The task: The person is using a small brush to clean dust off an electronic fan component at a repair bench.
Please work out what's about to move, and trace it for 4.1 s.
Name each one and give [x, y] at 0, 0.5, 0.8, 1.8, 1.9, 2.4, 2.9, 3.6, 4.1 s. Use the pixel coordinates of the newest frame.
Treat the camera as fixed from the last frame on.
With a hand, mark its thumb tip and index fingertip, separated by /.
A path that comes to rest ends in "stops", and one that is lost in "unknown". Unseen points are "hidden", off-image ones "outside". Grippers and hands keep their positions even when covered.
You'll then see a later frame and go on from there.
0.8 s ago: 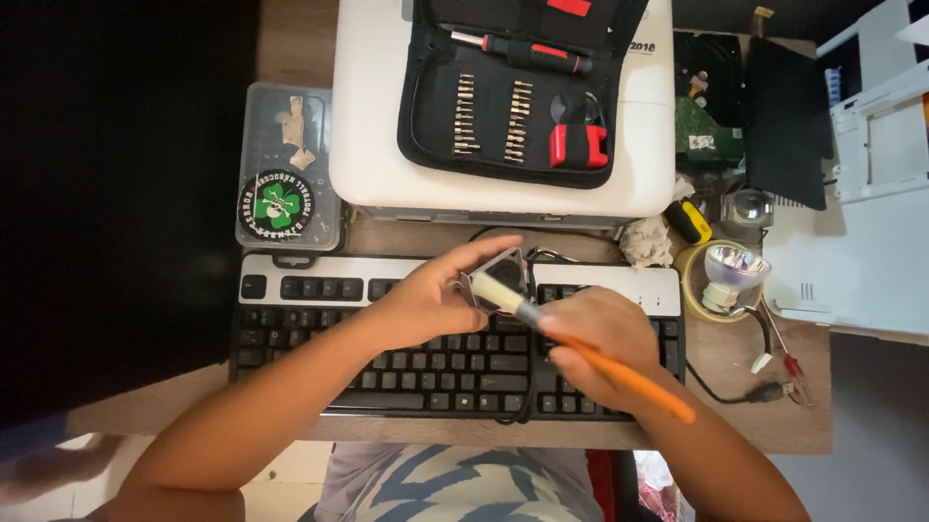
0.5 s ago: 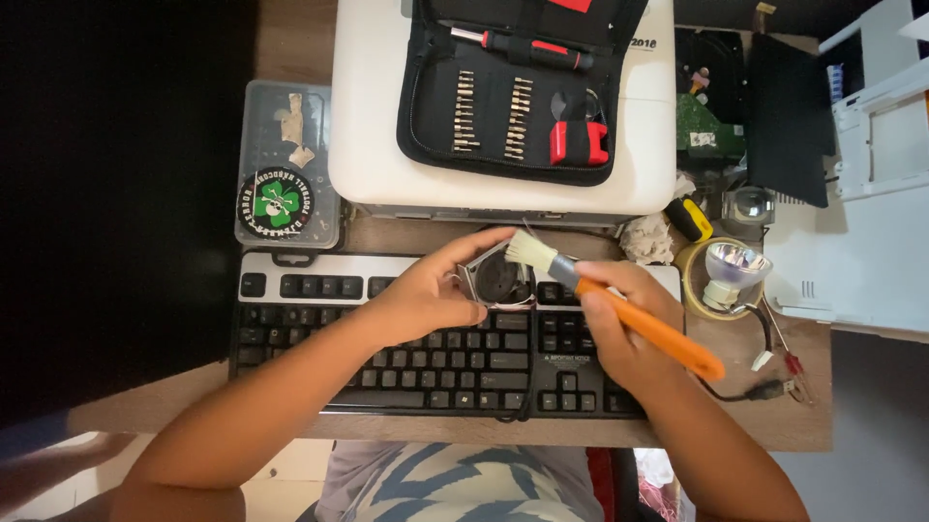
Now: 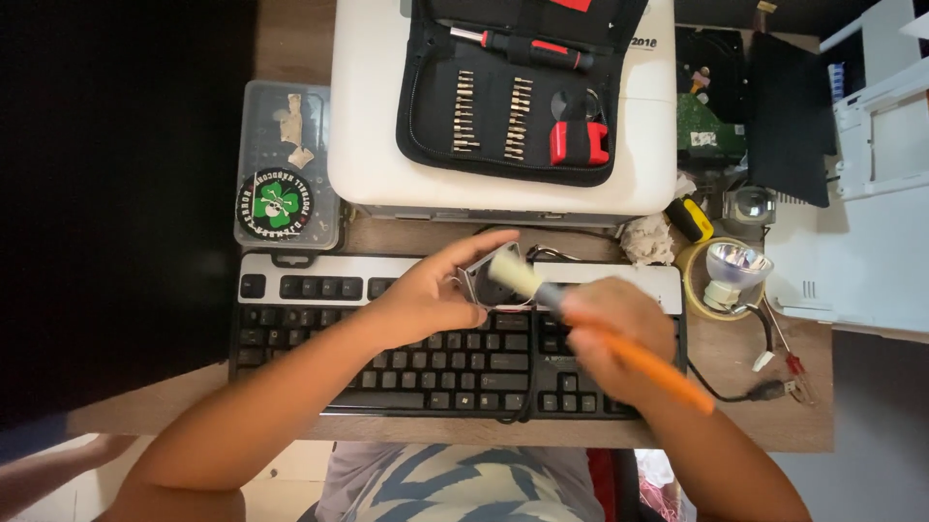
small square speaker with black cone: [499, 278] [490, 270] [490, 272] [492, 275] [494, 276] [484, 265] [490, 273] [469, 260] [475, 278]
orange-handled paintbrush: [601, 334] [577, 344] [612, 324] [606, 306] [608, 321] [616, 341] [598, 350] [803, 354] [640, 284]
left hand: [484, 316]/[513, 239] [478, 307]/[507, 230] [479, 307]/[504, 232] [471, 314]/[498, 240] [479, 311]/[508, 236] [474, 302]/[503, 226] [477, 311]/[512, 238] [447, 282]/[490, 218] [444, 296]/[502, 234]
right hand: [580, 329]/[573, 304] [551, 334]/[543, 311] [594, 313]/[591, 292] [579, 316]/[563, 290] [584, 314]/[570, 287] [578, 318]/[564, 308] [570, 337]/[543, 315] [774, 341]/[756, 302] [603, 295]/[604, 275]

